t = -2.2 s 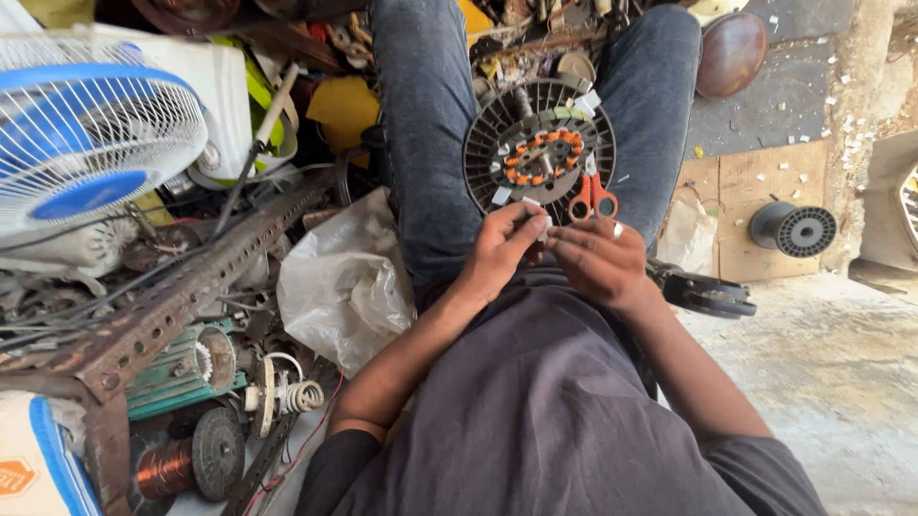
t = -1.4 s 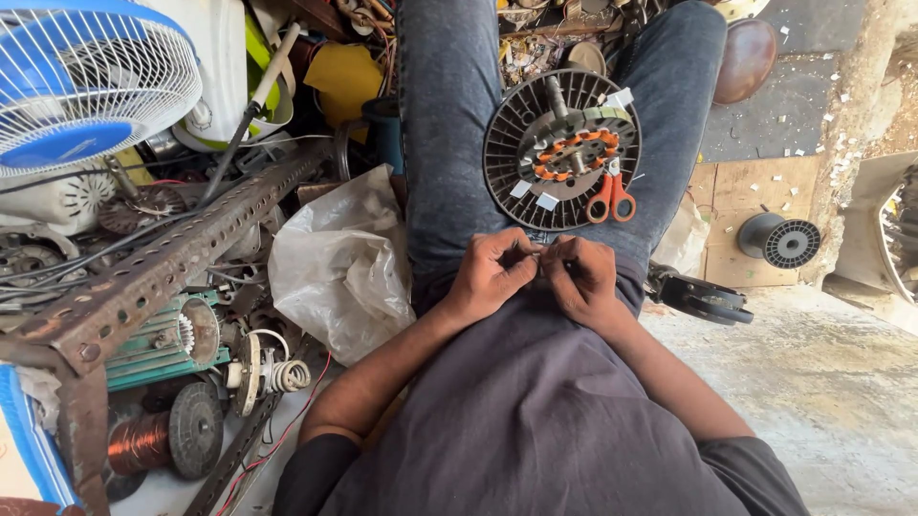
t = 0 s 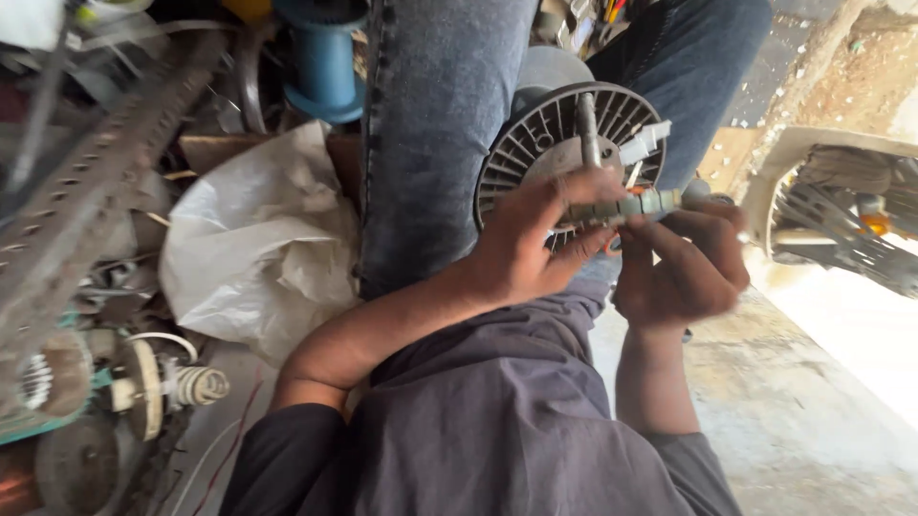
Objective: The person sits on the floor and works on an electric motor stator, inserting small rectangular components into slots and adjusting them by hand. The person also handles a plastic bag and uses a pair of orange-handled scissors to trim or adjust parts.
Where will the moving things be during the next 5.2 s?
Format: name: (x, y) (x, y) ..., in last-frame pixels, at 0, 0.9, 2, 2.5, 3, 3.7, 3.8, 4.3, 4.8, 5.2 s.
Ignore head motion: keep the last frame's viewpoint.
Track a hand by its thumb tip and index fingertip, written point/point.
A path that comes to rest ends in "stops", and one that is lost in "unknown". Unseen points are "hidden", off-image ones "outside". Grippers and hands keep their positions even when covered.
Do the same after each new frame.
motor stator with copper windings: (620, 209) (613, 191) (649, 285) (649, 285) (649, 285) (694, 232) (698, 220) (655, 200) (632, 204) (635, 201)
small white insulation piece: hidden hidden (617, 298) (599, 304) (582, 298) (649, 234) (652, 233) (668, 230) hidden hidden
left hand: (610, 233)/(608, 175) (584, 235)/(550, 205) (596, 285)/(599, 288) (601, 328)/(602, 319) (576, 321)/(575, 315) (649, 235)/(681, 190) (647, 235)/(680, 189) (639, 247)/(649, 172) (586, 264)/(578, 231) (594, 263)/(588, 213)
right hand: (620, 213)/(641, 214) (641, 170)/(655, 138) (635, 308)/(656, 310) (593, 302)/(596, 306) (582, 296)/(586, 311) (640, 228)/(666, 238) (634, 225)/(665, 232) (645, 226)/(682, 224) (663, 171)/(692, 156) (630, 176)/(645, 149)

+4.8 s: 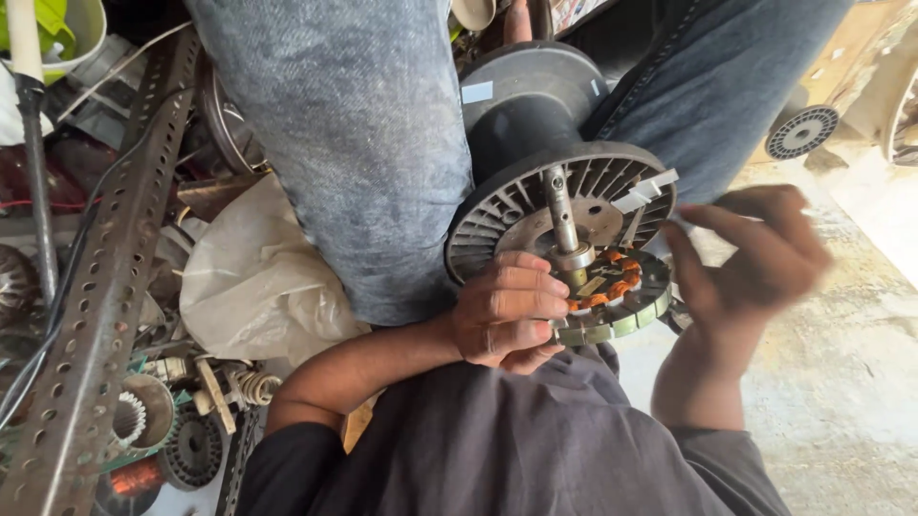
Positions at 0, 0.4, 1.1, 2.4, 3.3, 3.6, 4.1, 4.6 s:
motor stator with copper windings: (605, 295) (599, 310) (636, 404) (636, 404) (617, 299) (606, 287) (590, 292) (598, 271)
small white insulation piece: hidden (642, 193) (614, 359) (586, 388) (652, 317) hidden hidden hidden
small white insulation piece: hidden hidden hidden hidden hidden hidden (638, 192) (604, 361)
left hand: (564, 344)/(545, 327) (568, 353)/(549, 321) (604, 394)/(606, 377) (583, 385)/(577, 382) (614, 324)/(609, 280) (579, 329)/(563, 296) (573, 338)/(546, 298) (576, 389)/(575, 363)
right hand: (659, 219)/(694, 204) (624, 219)/(634, 201) (613, 342)/(636, 321) (587, 386)/(603, 385) (628, 296)/(669, 304) (671, 244)/(702, 238) (630, 214)/(641, 199) (613, 372)/(633, 360)

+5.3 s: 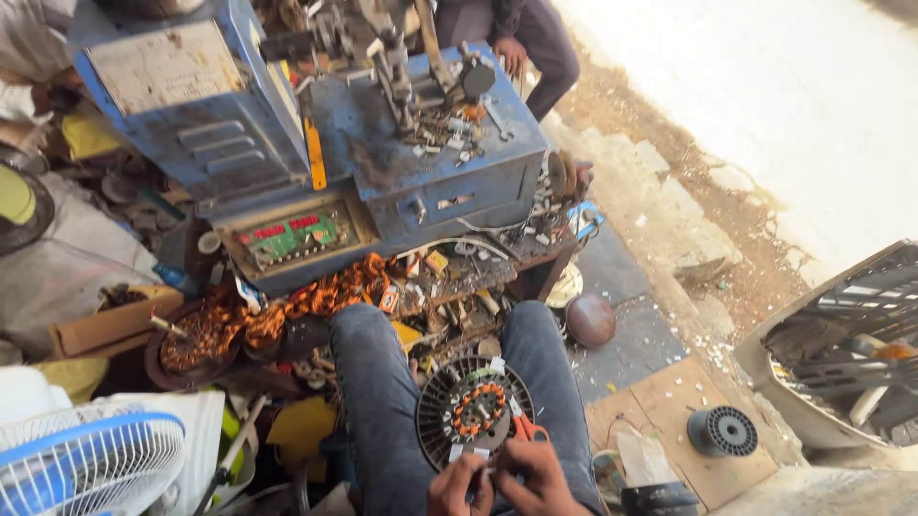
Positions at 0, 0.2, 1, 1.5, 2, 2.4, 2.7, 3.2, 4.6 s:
motor stator with copper windings: (476, 406) (476, 406) (476, 405) (469, 399) (458, 395) (453, 386) (462, 391) stops
small white insulation piece: (482, 454) (472, 456) (536, 372) (483, 407) hidden hidden hidden hidden hidden
small white insulation piece: hidden hidden hidden hidden hidden hidden hidden (497, 380) (494, 469)
left hand: (480, 471)/(479, 464) (472, 463)/(468, 466) (468, 387)/(458, 360) (444, 403)/(443, 378) (457, 405)/(435, 372) (458, 396)/(427, 366) (463, 399)/(431, 369) (451, 430)/(417, 402) (492, 469)/(488, 470)
right hand: (495, 469)/(500, 465) (480, 465)/(484, 465) (533, 386)/(537, 373) (483, 411)/(490, 402) (475, 406)/(472, 389) (518, 356)/(523, 346) (505, 368)/(497, 350) (504, 381)/(504, 373) (500, 466)/(505, 468)

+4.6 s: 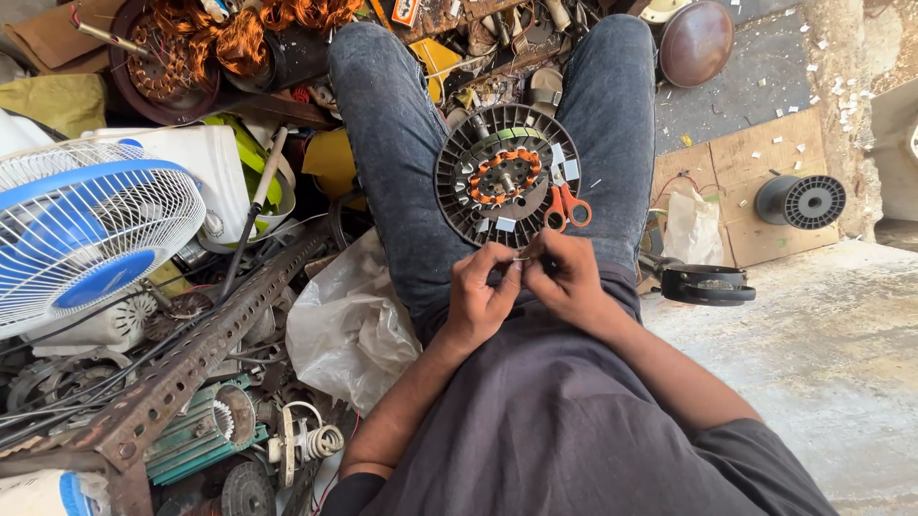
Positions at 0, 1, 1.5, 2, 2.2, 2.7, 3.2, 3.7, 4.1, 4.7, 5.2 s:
motor stator with copper windings: (503, 172) (511, 168) (501, 166) (507, 167) (503, 165) (516, 181) (516, 181) (516, 181) (516, 181) (516, 155) (511, 176)
small white insulation piece: (521, 259) (525, 199) (514, 180) hidden hidden hidden hidden hidden hidden hidden hidden
small white insulation piece: hidden hidden hidden hidden hidden (576, 184) (534, 247) (519, 262) (520, 227) (514, 158) hidden
left hand: (518, 260)/(514, 260) (482, 201)/(479, 184) (487, 175)/(480, 144) (510, 170)/(486, 135) (502, 171)/(474, 139) (498, 226)/(481, 219) (525, 256)/(521, 246) (514, 271)/(511, 269) (505, 227)/(505, 224) (499, 162)/(480, 116) (506, 175)/(469, 129)
right hand: (529, 257)/(534, 260) (523, 208)/(531, 194) (510, 180)/(516, 165) (563, 169)/(570, 148) (575, 192)/(573, 164) (584, 194)/(582, 182) (542, 254)/(544, 244) (527, 265)/(530, 269) (527, 232)/(531, 216) (516, 166)/(521, 149) (523, 171)/(527, 143)

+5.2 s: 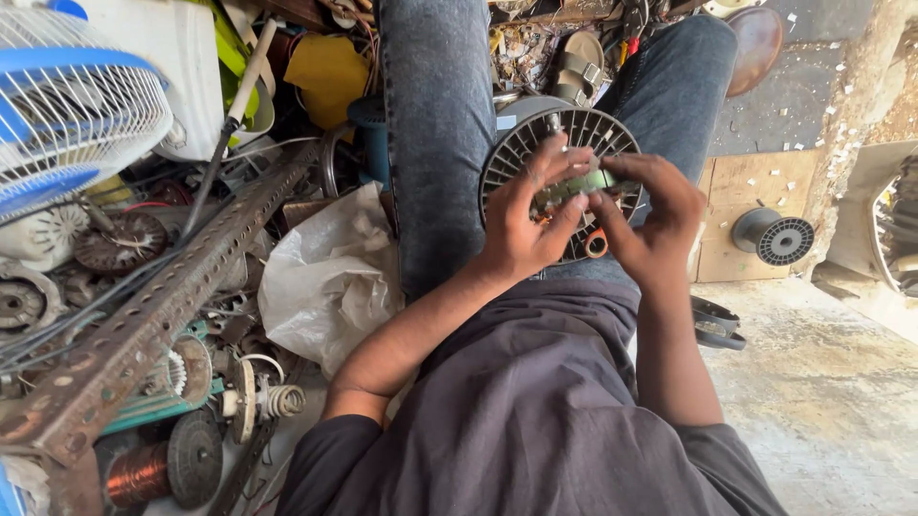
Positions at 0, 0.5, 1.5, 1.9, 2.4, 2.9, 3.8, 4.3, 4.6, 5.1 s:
motor stator with copper windings: (571, 189) (586, 231) (561, 173) stops
translucent white plastic bag: (328, 277) (328, 277) (328, 277) (328, 277) (328, 277) (328, 277) (356, 298) (371, 275) (392, 280) (388, 317)
small white insulation piece: hidden (621, 170) (648, 220) hidden hidden hidden hidden hidden hidden hidden
small white insulation piece: hidden hidden hidden (519, 245) (469, 165) hidden hidden hidden hidden hidden
small white insulation piece: (546, 250) (546, 250) (546, 250) (552, 247) (639, 205) hidden hidden hidden hidden hidden
left hand: (579, 198)/(562, 138) (593, 258)/(575, 217) (524, 258)/(521, 239) (517, 242)/(513, 230) (468, 159)/(464, 150) outside (289, 252)/(288, 235) (270, 256)/(264, 249) (292, 260)/(272, 240) (301, 275)/(292, 264)
right hand: (596, 197)/(612, 167) (599, 235)/(618, 215) (651, 225)/(658, 211) (562, 258)/(555, 238) (637, 203)/(646, 196) outside (657, 120)/(667, 90) (349, 344)/(320, 341) (380, 303)/(324, 287) (416, 467)/(371, 425)

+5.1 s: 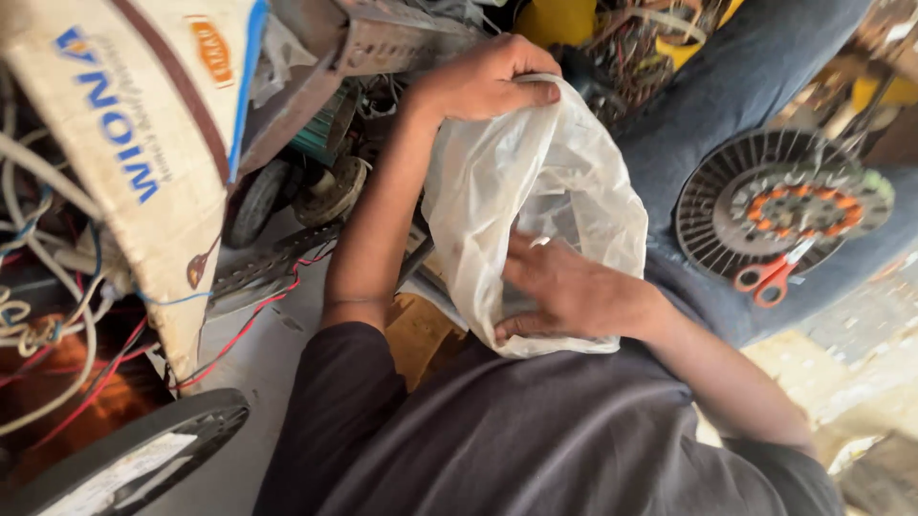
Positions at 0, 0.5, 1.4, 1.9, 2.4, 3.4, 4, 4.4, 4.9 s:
translucent white plastic bag: (531, 208) (508, 174) (531, 188) (518, 200) (500, 189) (501, 198) (510, 210) stops
left hand: (559, 98)/(547, 87) (587, 148)/(603, 143) (647, 122)/(649, 128) (645, 113)/(618, 105) (632, 136)/(587, 127) (644, 167)/(606, 150) (672, 221)/(642, 205) (680, 217)/(671, 195) (671, 189)/(665, 171)
right hand: (510, 325)/(493, 263) (506, 145)/(498, 134) (590, 91)/(580, 71) (507, 146)/(507, 139) (509, 150)/(508, 143) (506, 149)/(504, 139) (484, 171)/(474, 163) (503, 159)/(501, 148) (514, 149)/(516, 136)

